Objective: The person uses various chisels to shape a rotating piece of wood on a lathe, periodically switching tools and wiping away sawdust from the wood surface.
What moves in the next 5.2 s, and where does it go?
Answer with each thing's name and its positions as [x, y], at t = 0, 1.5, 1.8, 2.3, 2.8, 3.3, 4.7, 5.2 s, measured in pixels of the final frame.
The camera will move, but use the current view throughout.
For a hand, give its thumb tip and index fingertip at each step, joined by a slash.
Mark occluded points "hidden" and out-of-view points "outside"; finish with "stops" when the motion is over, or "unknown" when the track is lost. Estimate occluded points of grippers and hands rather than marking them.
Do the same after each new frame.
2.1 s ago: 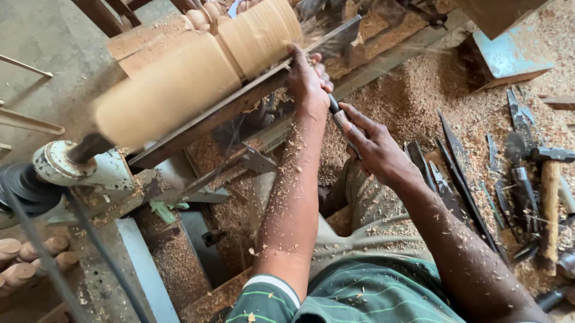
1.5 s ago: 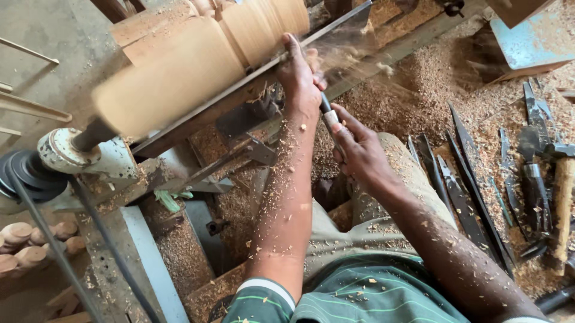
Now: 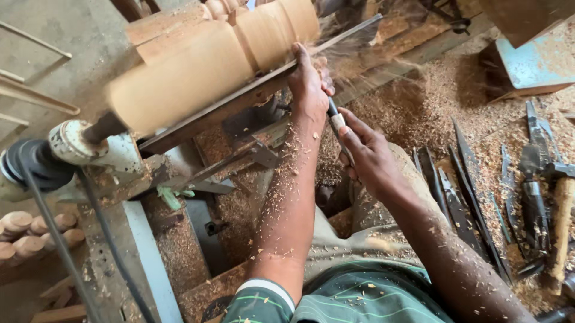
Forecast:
gouge chisel with silver handle: [336, 119] [342, 118] [341, 116] [356, 110] [329, 128] [304, 135] [317, 132] [336, 124]
left hand: [294, 43]/[318, 65] [295, 47]/[321, 64] [297, 44]/[321, 62] [313, 38]/[337, 60] [292, 55]/[316, 73] [261, 65]/[287, 82] [279, 56]/[303, 78] [299, 47]/[324, 68]
right hand: [341, 130]/[337, 109] [349, 129]/[346, 108] [345, 127]/[344, 107] [361, 119]/[358, 101] [336, 138]/[331, 115] [310, 142]/[306, 123] [324, 139]/[317, 119] [341, 130]/[337, 109]

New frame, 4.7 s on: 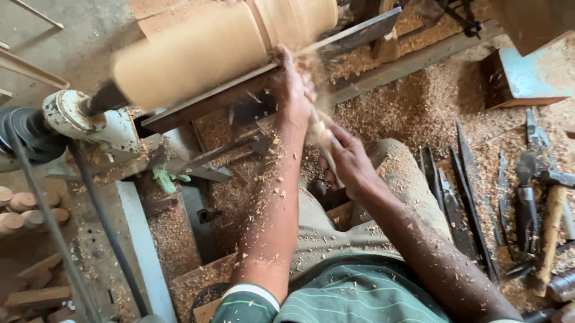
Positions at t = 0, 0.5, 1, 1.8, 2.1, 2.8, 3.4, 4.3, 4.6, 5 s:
gouge chisel with silver handle: [316, 123] [336, 116] [323, 119] [320, 117] [336, 111] [330, 114] [317, 114] [333, 113] [326, 111] [314, 111]
left hand: [281, 42]/[304, 67] [302, 34]/[327, 57] [282, 41]/[307, 60] [284, 35]/[303, 59] [300, 31]/[321, 54] [285, 38]/[311, 58] [278, 40]/[301, 58] [291, 37]/[313, 57] [286, 36]/[311, 54] [276, 40]/[302, 56]
right hand: [324, 131]/[318, 110] [342, 122]/[338, 100] [330, 123]/[325, 103] [329, 123]/[325, 104] [345, 120]/[340, 100] [337, 121]/[331, 101] [325, 121]/[318, 104] [339, 119]/[332, 99] [330, 118]/[323, 99] [320, 119]/[313, 100]

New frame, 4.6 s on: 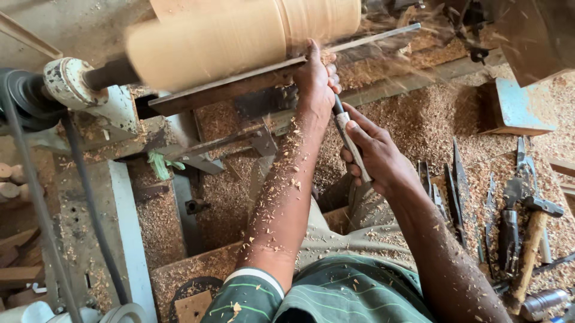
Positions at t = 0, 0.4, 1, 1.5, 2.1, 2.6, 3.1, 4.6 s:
gouge chisel with silver handle: [341, 117] [328, 116] [339, 117] [372, 113] [380, 111] [385, 107] [377, 109] [365, 110]
left hand: [309, 38]/[331, 60] [297, 40]/[321, 60] [310, 34]/[329, 57] [341, 29]/[363, 54] [349, 27]/[370, 50] [347, 27]/[373, 47] [340, 28]/[362, 50] [335, 29]/[354, 49]
right hand: [350, 124]/[342, 105] [340, 123]/[333, 104] [348, 124]/[342, 105] [386, 119]/[377, 100] [394, 116]/[384, 96] [392, 113]/[386, 93] [384, 115]/[377, 94] [375, 117]/[371, 98]

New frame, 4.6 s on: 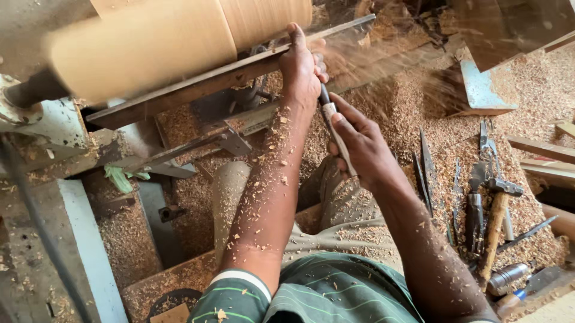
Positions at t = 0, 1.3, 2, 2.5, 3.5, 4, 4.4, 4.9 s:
gouge chisel with silver handle: [328, 108] [307, 116] [303, 115] [294, 118] [305, 144] [436, 190] [447, 176] [420, 163]
left hand: [293, 23]/[314, 45] [286, 26]/[311, 48] [285, 23]/[313, 46] [275, 27]/[302, 49] [293, 64]/[293, 87] unknown
right hand: [336, 116]/[332, 95] [330, 116]/[323, 95] [323, 116]/[317, 94] [314, 120]/[309, 98] [307, 169]/[306, 148] [423, 209]/[429, 217] [420, 190]/[420, 190] [391, 182]/[392, 186]

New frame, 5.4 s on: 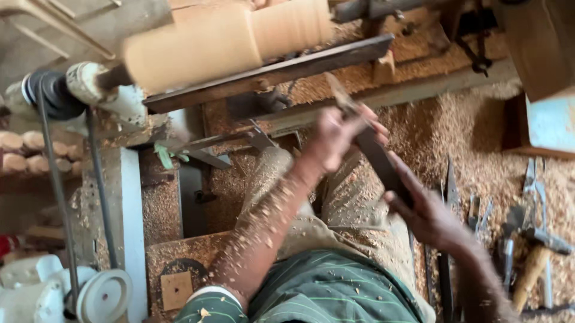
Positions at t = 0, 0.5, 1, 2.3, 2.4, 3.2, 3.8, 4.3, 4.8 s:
gouge chisel with silver handle: [456, 218] [453, 260] stops
wide flat dark steel chisel: [376, 153] [302, 132] [315, 129] [333, 109] [334, 110] [321, 139] [317, 141] [318, 139] [325, 136]
left hand: [367, 113]/[373, 120] [272, 49]/[298, 64] [307, 44]/[335, 68] [305, 23]/[329, 35] [308, 21]/[333, 31] [285, 48]/[306, 62] [293, 51]/[312, 67] [287, 49]/[304, 57] [284, 51]/[306, 67]
right hand: [389, 191]/[387, 146] [299, 162]/[307, 130] [264, 173]/[269, 140] [312, 128]/[319, 101] [312, 145]/[319, 117] [316, 170]/[326, 137] [309, 171]/[321, 139] [312, 168]/[321, 136] [329, 168]/[335, 137]

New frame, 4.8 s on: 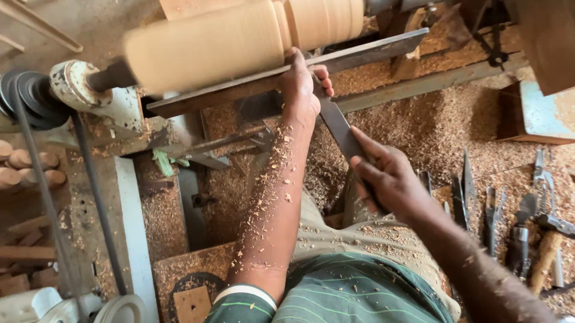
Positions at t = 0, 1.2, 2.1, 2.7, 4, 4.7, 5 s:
wide flat dark steel chisel: [341, 131] [347, 134] [328, 138] [386, 131] [357, 124] [384, 118] [371, 121]
left hand: [291, 46]/[313, 63] [308, 46]/[331, 64] [313, 44]/[326, 56] [348, 35]/[371, 59] [342, 30]/[358, 58] [331, 35]/[351, 55] [333, 32]/[347, 49]
right hand: [357, 162]/[355, 131] [356, 170]/[362, 134] [324, 175]/[339, 135] [394, 159]/[397, 126] [365, 155]/[376, 122] [405, 144]/[401, 113] [387, 150]/[389, 118]

